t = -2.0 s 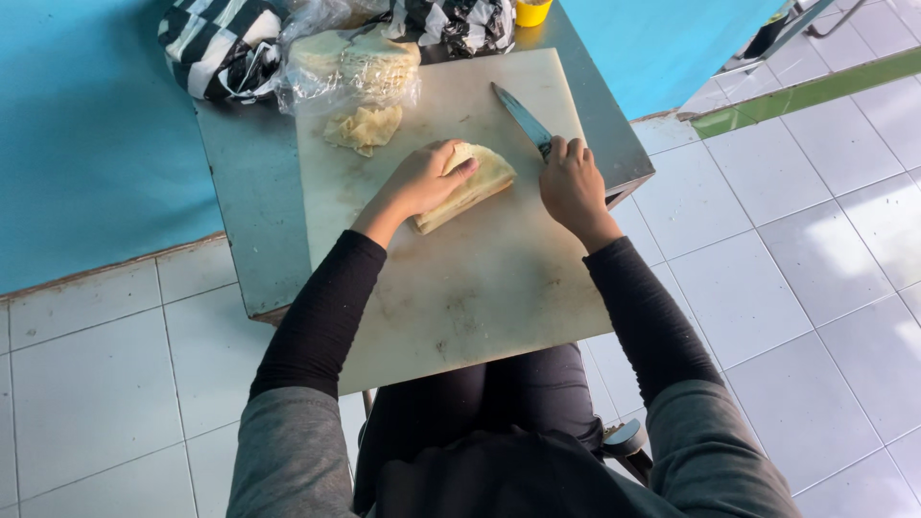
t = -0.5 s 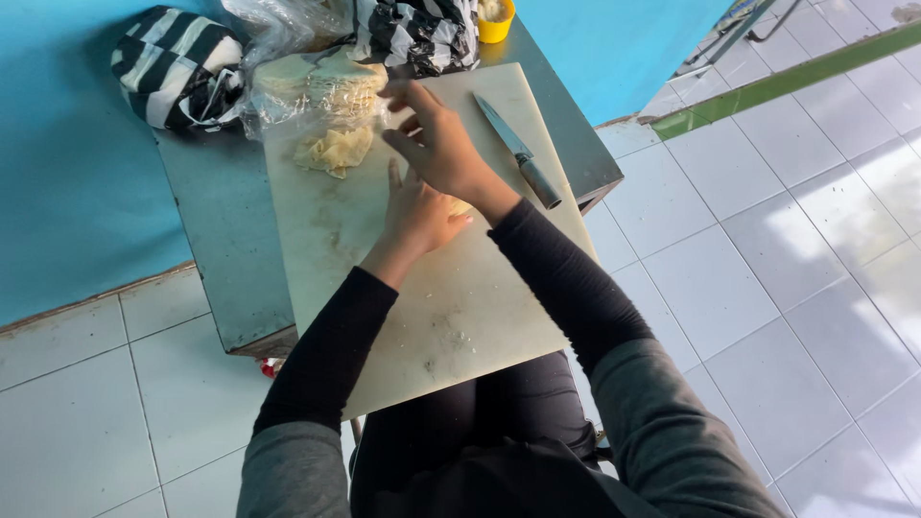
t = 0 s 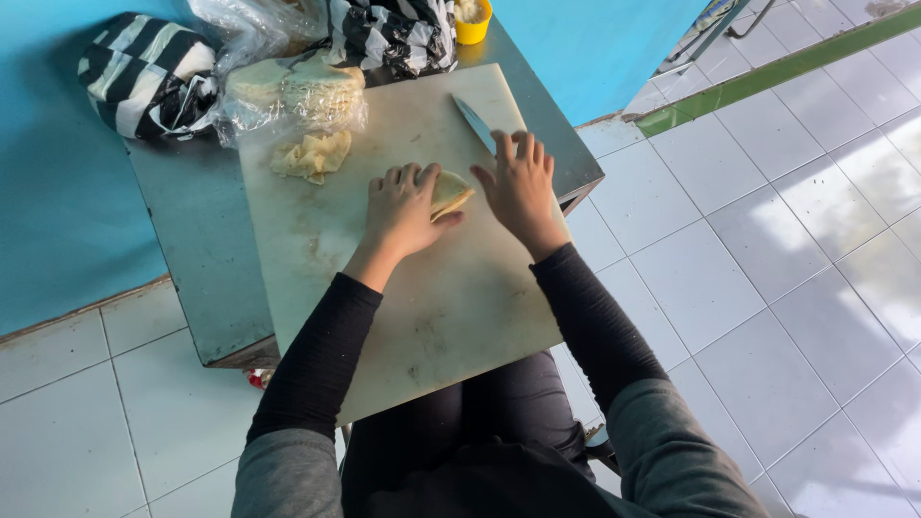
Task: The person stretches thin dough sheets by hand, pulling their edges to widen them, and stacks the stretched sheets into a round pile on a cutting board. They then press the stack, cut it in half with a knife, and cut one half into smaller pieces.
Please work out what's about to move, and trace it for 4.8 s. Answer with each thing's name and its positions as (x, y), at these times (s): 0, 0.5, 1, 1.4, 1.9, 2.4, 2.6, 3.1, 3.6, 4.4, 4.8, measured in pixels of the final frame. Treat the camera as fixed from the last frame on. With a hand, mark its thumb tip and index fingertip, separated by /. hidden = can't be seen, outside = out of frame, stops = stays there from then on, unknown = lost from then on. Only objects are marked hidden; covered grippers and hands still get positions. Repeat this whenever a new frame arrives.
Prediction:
kitchen knife: (491, 142) (494, 146) (497, 147) (495, 146) (495, 146) (495, 147) (494, 146) (493, 148) (502, 115) (437, 210) (431, 213)
left hand: (456, 216)/(434, 168) (450, 209)/(430, 167) (442, 208)/(427, 168) (446, 210)/(427, 168) (443, 205)/(425, 169) (448, 208)/(427, 166) (450, 210)/(427, 167) (450, 207)/(426, 166) (456, 190)/(422, 130) (388, 197)/(448, 173) (382, 211)/(447, 186)
right hand: (472, 169)/(491, 133) (491, 167)/(499, 146) (490, 166)/(497, 148) (490, 167)/(497, 149) (488, 168)/(497, 148) (490, 167)/(497, 150) (490, 167)/(497, 151) (489, 168)/(497, 152) (497, 129)/(504, 112) (454, 237)/(442, 193) (447, 249)/(438, 203)

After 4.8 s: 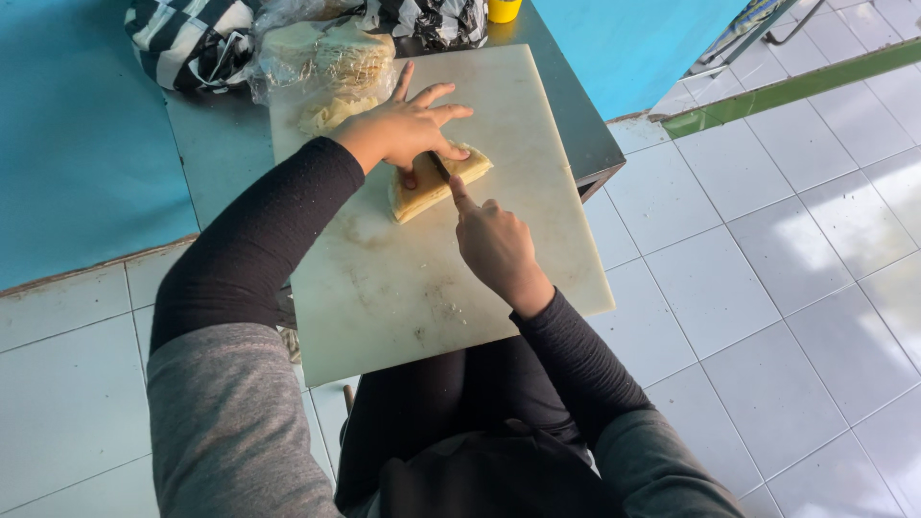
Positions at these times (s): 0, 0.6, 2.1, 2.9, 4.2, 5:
kitchen knife: (449, 178) (439, 173) (441, 190) (546, 180) (482, 110) (486, 160)
folded stack of dough sheets: (437, 183) (434, 187) (434, 191) (433, 182) (407, 188) (412, 184)
left hand: (401, 182)/(467, 162) (404, 190)/(461, 170) (399, 202)/(459, 176) (427, 166)/(403, 118) (418, 175)/(402, 157) (409, 167)/(404, 153)
right hand: (462, 222)/(456, 175) (453, 213)/(442, 165) (466, 241)/(449, 191) (565, 229)/(560, 188) (451, 145)/(445, 126) (505, 209)/(506, 173)

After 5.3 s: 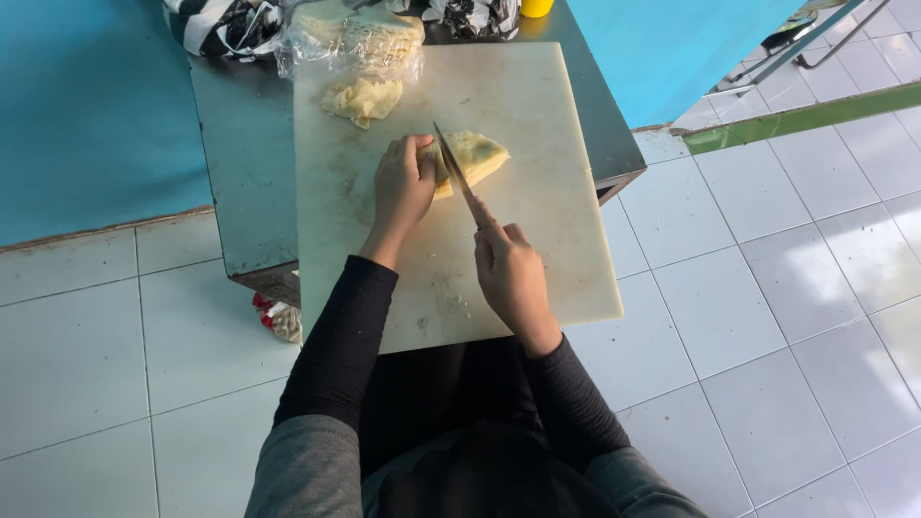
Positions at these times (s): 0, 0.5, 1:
kitchen knife: (462, 184) (454, 179) (485, 238)
right hand: (480, 238)/(477, 195) (461, 226)/(461, 186) (504, 281)/(497, 240)

